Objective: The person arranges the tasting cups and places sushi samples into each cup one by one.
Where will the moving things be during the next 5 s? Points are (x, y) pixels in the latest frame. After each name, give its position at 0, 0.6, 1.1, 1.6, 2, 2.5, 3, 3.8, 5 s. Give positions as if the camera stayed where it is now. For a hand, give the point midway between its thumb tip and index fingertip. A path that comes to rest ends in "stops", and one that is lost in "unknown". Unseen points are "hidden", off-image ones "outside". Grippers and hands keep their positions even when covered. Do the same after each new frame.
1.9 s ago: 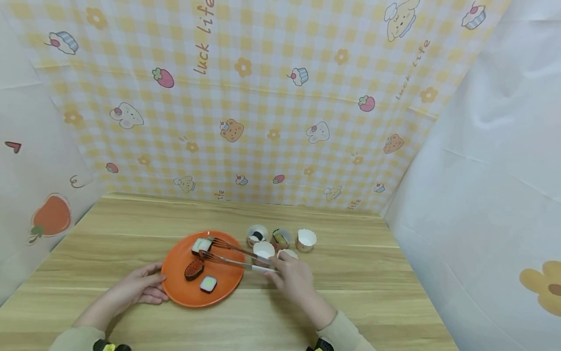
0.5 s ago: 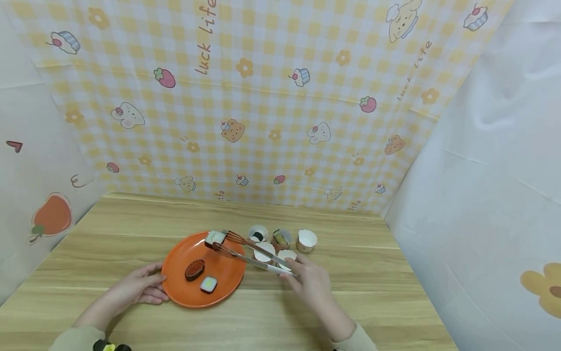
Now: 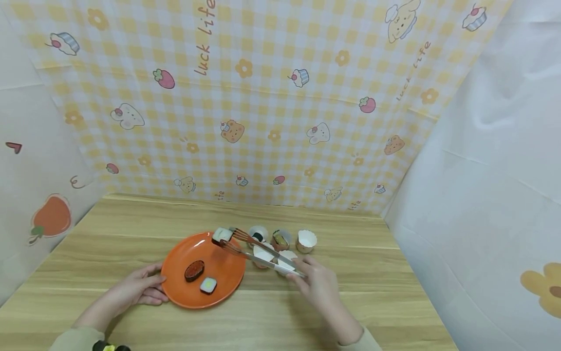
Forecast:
metal tongs with white grips: (263, 254) (276, 254) (286, 254) (298, 254) (305, 255) (315, 257) (326, 259) (341, 262) (343, 263)
white-topped sushi with seaweed band: (222, 236) (235, 233) (244, 230) (255, 229) (262, 230) (274, 229) (288, 230) (307, 233) (310, 234)
right hand: (286, 270) (298, 270) (307, 270) (319, 272) (325, 275) (336, 277) (348, 281) (363, 287) (365, 288)

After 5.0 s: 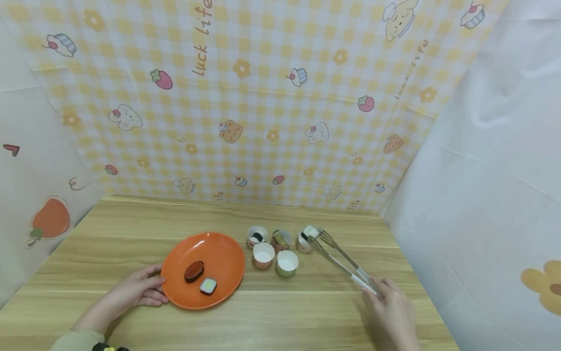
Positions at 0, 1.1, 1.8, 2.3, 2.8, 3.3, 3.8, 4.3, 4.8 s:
metal tongs with white grips: (343, 262) (342, 263) (341, 262) (339, 261) (335, 261) (325, 259) (315, 260) (305, 258) (291, 257)
right hand: (365, 287) (363, 287) (362, 286) (360, 285) (356, 285) (348, 281) (337, 279) (326, 275) (314, 272)

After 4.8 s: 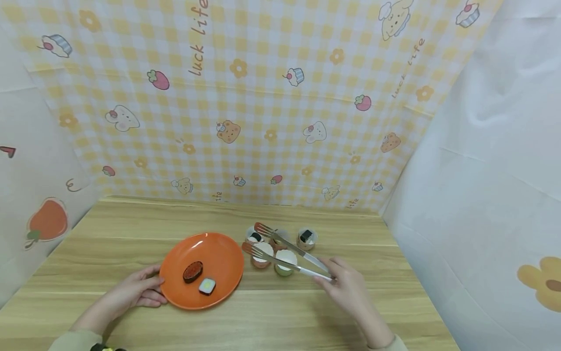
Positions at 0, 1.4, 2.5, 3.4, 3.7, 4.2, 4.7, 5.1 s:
metal tongs with white grips: (289, 256) (255, 271) (240, 278) (235, 279) stops
right hand: (313, 271) (278, 281) (264, 287) (256, 288) stops

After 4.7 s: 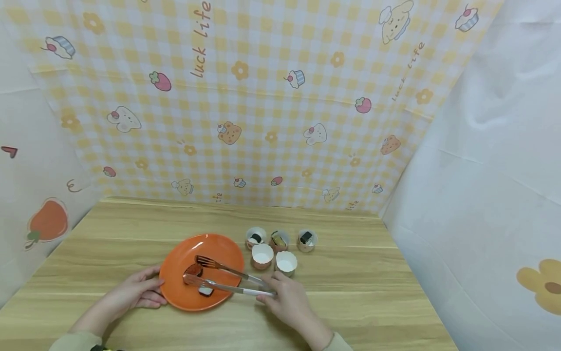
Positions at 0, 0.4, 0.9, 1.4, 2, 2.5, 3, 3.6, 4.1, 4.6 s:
metal tongs with white grips: (233, 279) (233, 279) (233, 279) (234, 278) (238, 277) (242, 276) (248, 273) (258, 270) (266, 269) (277, 266)
oval red roe sushi: (193, 273) (193, 273) (193, 274) (194, 271) (197, 269) (200, 267) (206, 264) (216, 258) (224, 254) (236, 249)
right hand: (254, 291) (254, 291) (255, 292) (256, 291) (260, 290) (263, 289) (268, 287) (278, 284) (285, 284) (297, 284)

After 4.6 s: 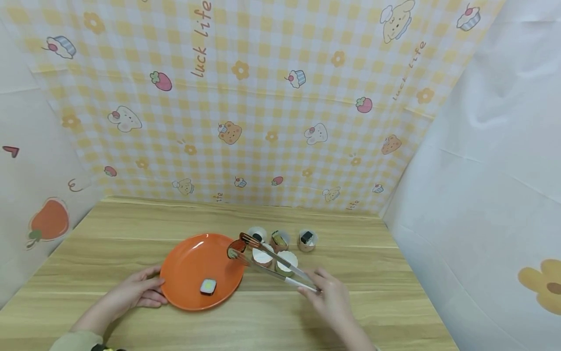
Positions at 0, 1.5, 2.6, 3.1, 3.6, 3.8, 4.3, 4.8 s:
metal tongs with white grips: (277, 266) (300, 267) stops
oval red roe sushi: (237, 249) (261, 245) (264, 250) (263, 250) (264, 252) stops
right hand: (297, 283) (319, 285) stops

